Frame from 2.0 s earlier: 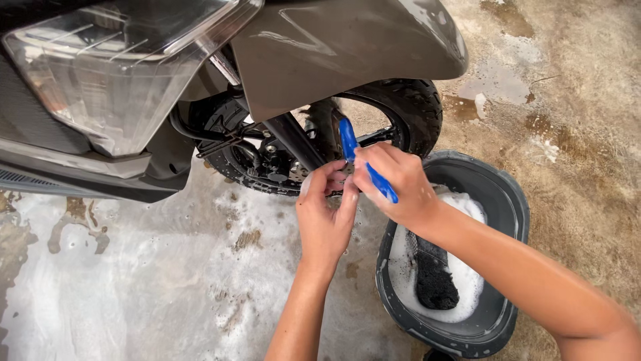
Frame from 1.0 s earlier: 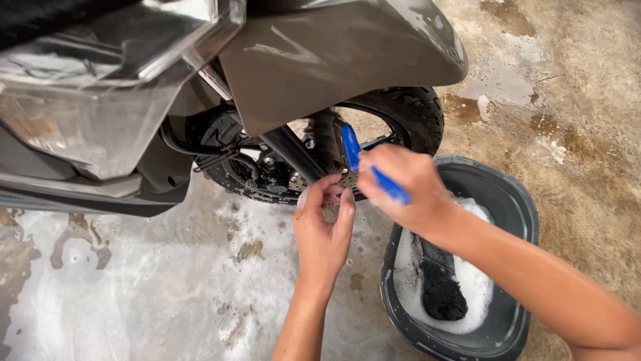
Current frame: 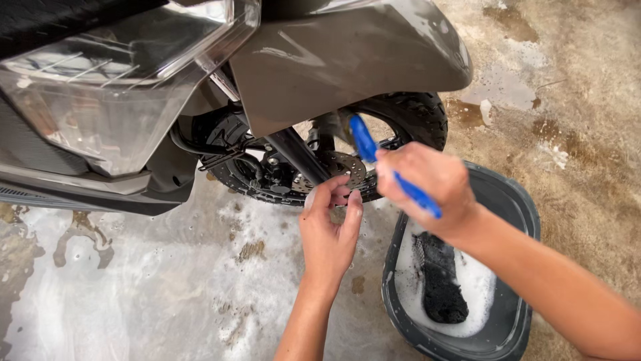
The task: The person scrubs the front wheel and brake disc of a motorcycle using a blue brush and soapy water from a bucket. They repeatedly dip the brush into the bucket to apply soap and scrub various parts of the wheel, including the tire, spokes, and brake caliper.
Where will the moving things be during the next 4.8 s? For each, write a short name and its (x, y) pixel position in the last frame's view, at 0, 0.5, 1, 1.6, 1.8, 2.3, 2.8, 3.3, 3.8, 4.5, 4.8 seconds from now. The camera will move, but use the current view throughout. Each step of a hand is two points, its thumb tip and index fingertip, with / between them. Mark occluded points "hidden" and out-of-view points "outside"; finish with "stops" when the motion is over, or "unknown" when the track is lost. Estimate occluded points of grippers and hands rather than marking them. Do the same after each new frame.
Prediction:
blue-handled paintbrush: (373, 154) (354, 163) (449, 183) (408, 192) (417, 180) (396, 182) (384, 180) (416, 175) (298, 260) (234, 232) (254, 219)
left hand: (357, 197)/(346, 180) (360, 199)/(348, 180) (360, 203)/(349, 186) (358, 205)/(347, 188) (359, 205)/(349, 188) (374, 206)/(363, 189) (377, 211)/(367, 194) (382, 217)/(371, 197) (280, 237)/(268, 222) (223, 266)/(216, 252) (237, 264)/(233, 254)
right hand: (372, 175)/(372, 164) (361, 193)/(362, 173) (458, 223)/(472, 209) (426, 214)/(427, 205) (415, 203)/(421, 201) (406, 201)/(412, 198) (395, 196)/(398, 190) (415, 189)/(418, 183) (316, 290)/(311, 277) (238, 253)/(233, 239) (255, 246)/(252, 232)

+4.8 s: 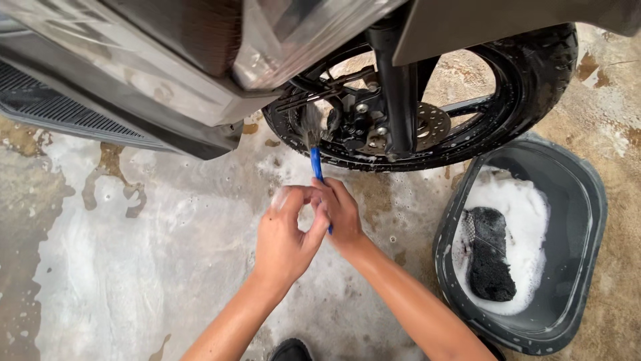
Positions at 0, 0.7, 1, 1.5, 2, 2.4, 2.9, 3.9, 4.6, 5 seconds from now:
blue-handled paintbrush: (317, 165) (359, 177) (382, 180) (463, 169) (502, 151) (495, 94) (479, 102) (504, 108) (469, 159) (473, 168)
left hand: (325, 203)/(319, 192) (376, 213)/(371, 200) (427, 211)/(421, 199) (435, 185)/(429, 178) (458, 176)/(450, 168) (463, 164)/(457, 156) (454, 162)/(447, 152) (452, 162)/(446, 158) (469, 170)/(462, 166) (465, 174)/(458, 170)
right hand: (314, 194)/(313, 178) (357, 202)/(355, 194) (378, 205)/(379, 196) (454, 187)/(460, 186) (495, 175)/(506, 172) (489, 133)/(503, 128) (478, 131)/(500, 124) (507, 133)/(525, 129) (462, 179)/(469, 179) (468, 181)/(476, 180)

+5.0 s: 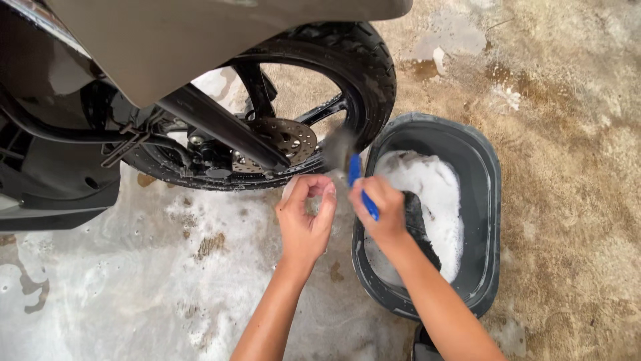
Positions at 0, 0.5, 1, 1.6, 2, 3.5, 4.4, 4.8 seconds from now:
blue-handled paintbrush: (354, 170) (369, 182) (459, 185) (452, 198) (460, 199) (212, 221) (272, 204) (247, 210)
left hand: (330, 185)/(325, 182) (338, 183)/(333, 181) (426, 192)/(419, 184) (450, 215)/(444, 203) (440, 218)/(433, 206) (196, 246)/(188, 223) (221, 241)/(212, 227) (232, 247)/(224, 231)
right hand: (354, 183)/(358, 182) (366, 180)/(372, 178) (453, 169)/(464, 172) (449, 192)/(457, 199) (462, 188)/(471, 200) (223, 250)/(227, 245) (284, 230)/(290, 229) (262, 231)/(259, 233)

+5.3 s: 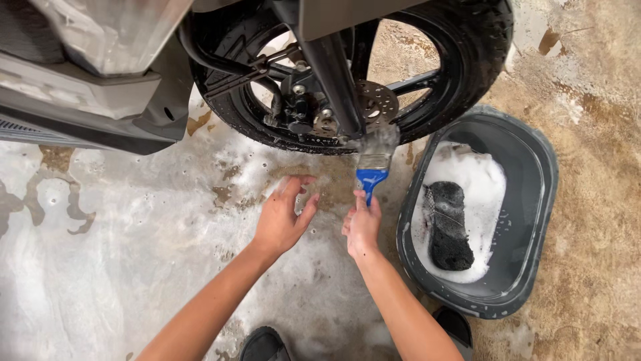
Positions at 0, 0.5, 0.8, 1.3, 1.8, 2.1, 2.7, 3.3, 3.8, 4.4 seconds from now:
blue-handled paintbrush: (371, 175) (431, 149) (416, 135) (415, 134) (415, 89) (416, 83) (499, 136) (462, 230) stops
left hand: (317, 199)/(312, 181) (427, 145)/(417, 127) (419, 145)/(410, 133) (417, 140)/(410, 128) (407, 133)/(398, 119) (403, 124)/(394, 111) (475, 143)/(462, 128) (423, 168)/(419, 167) (338, 149)/(335, 147) (321, 169)/(321, 171)
right hand: (358, 196)/(353, 195) (436, 176)/(446, 165) (439, 159)/(452, 136) (440, 158)/(450, 134) (444, 127)/(457, 96) (439, 116)/(449, 83) (558, 157)/(555, 157) (423, 184)/(423, 182) (373, 142)/(353, 140) (389, 141)/(383, 142)

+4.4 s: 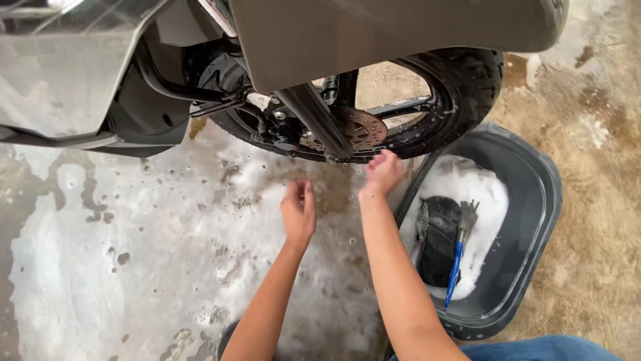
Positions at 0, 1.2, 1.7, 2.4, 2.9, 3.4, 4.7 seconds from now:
black motorcycle front wheel: (346, 98) (346, 112) (353, 121) (334, 114) (347, 97) (338, 92) (300, 86)
left hand: (309, 180)/(310, 180) (298, 158)/(289, 153) (302, 160)/(299, 159) (289, 152)/(284, 152) (302, 141)/(302, 131) (341, 150)/(334, 145) (427, 186)/(421, 178)
right hand: (386, 146)/(380, 145) (367, 138)/(353, 133) (363, 140)/(346, 137) (366, 149)/(356, 152) (418, 77)/(406, 84) (359, 70)/(358, 73) (456, 176)/(444, 174)

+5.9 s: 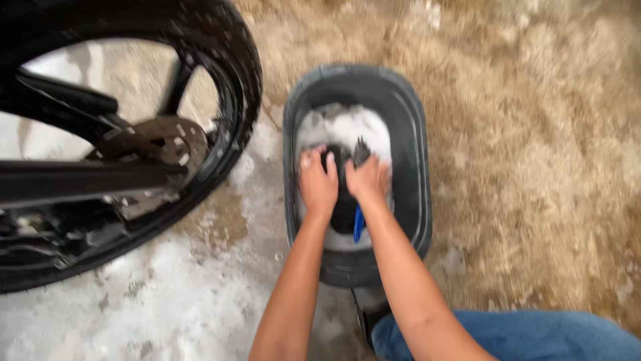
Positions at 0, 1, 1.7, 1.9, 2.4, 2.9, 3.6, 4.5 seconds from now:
blue-handled paintbrush: (361, 189) (229, 161) outside (49, 346) outside (21, 348) outside outside
left hand: (331, 157)/(323, 150) (259, 149)/(274, 154) (42, 313)/(48, 304) (23, 307)/(20, 304) outside outside outside (52, 357)/outside
right hand: (348, 163)/(374, 158) (275, 160)/(286, 142) (107, 323)/(82, 303) (132, 316)/(117, 295) (93, 311)/(75, 282) (93, 325)/(86, 296) outside outside

